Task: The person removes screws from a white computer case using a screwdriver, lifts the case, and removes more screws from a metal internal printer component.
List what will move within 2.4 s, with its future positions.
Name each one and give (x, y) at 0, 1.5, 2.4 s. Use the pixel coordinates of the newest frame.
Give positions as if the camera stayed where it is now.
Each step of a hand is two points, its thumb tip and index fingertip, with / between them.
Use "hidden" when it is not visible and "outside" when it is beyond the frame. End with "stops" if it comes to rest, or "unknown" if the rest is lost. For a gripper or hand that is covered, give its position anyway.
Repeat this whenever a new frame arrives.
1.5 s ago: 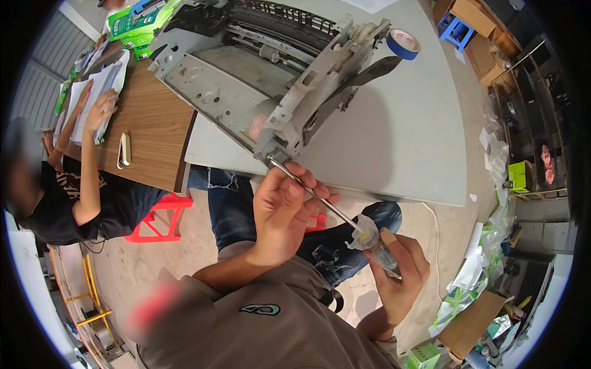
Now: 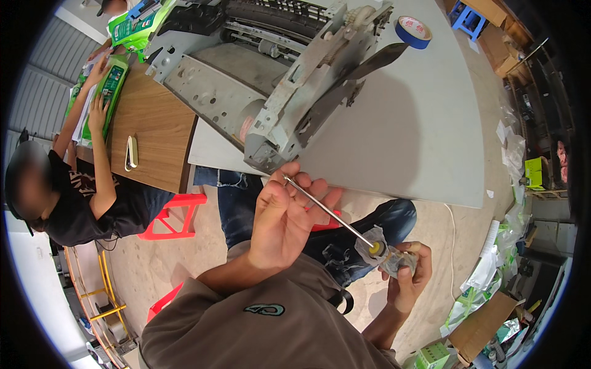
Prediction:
long screwdriver with wrapped handle: (368, 243) (474, 156) (396, 58)
metal printer chassis: (268, 78) (268, 78) (251, 66)
left hand: (269, 189)/(293, 165) (422, 31)/(414, 26) (175, 93)/(211, 79)
right hand: (407, 270)/(407, 246) (479, 179)/(484, 177) (418, 58)/(409, 45)

